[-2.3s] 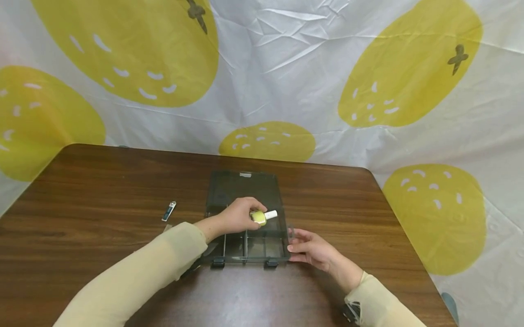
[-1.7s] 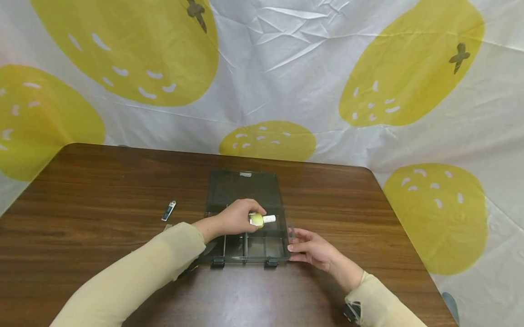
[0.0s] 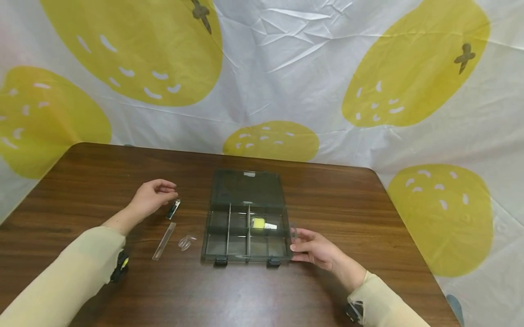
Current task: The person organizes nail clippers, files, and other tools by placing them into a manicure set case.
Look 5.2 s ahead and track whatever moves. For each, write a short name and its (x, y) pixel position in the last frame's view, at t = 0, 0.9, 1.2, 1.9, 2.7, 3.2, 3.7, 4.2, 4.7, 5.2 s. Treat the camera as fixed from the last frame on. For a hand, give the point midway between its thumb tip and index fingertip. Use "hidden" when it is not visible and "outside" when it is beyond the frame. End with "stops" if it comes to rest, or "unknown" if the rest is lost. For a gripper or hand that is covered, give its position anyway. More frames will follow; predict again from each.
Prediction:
metal nail clippers: (174, 209) (174, 205) (172, 206) (175, 202) (197, 200) (211, 201) (224, 203) (231, 205) (233, 207) (238, 219)
left hand: (185, 189) (183, 204) (182, 202) (185, 197) (205, 198) (218, 198) (231, 199) (237, 202) stops

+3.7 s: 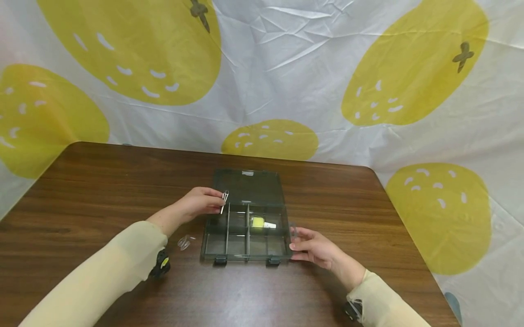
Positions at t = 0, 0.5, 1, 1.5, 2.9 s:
metal nail clippers: (224, 203) (231, 205) (232, 207) (238, 218) (238, 218)
left hand: (230, 199) (236, 201) (237, 203) (237, 203) (190, 199)

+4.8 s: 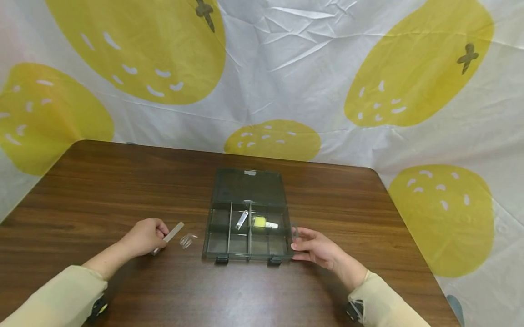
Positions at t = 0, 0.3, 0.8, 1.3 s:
glass nail file: (168, 238) (165, 233) (170, 223) (186, 215)
left hand: (175, 236) (174, 231) (179, 220) (196, 213)

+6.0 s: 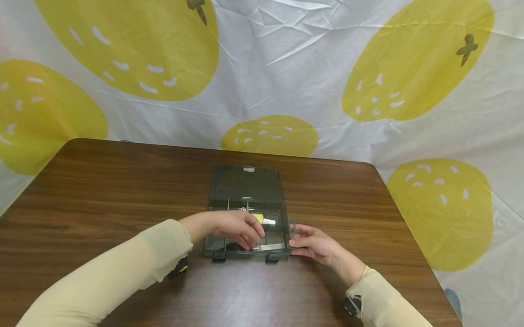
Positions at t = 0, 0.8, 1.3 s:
left hand: (264, 234) (223, 216) unknown

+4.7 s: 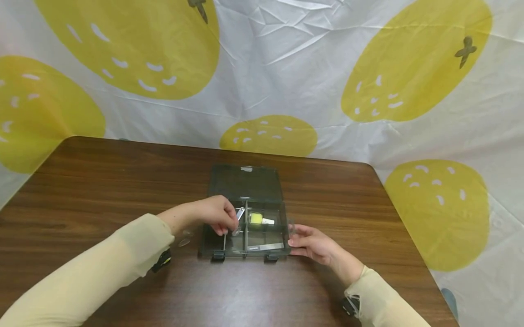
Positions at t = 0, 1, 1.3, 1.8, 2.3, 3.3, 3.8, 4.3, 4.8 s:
clear artificial nail tip: (183, 242) (183, 242) (183, 242) (184, 241) (184, 240) (194, 230) (213, 225) (230, 227) (238, 235)
left hand: (240, 224) (196, 229) (189, 235) (192, 238) (191, 237) (197, 228) (215, 224) (234, 226) (240, 227)

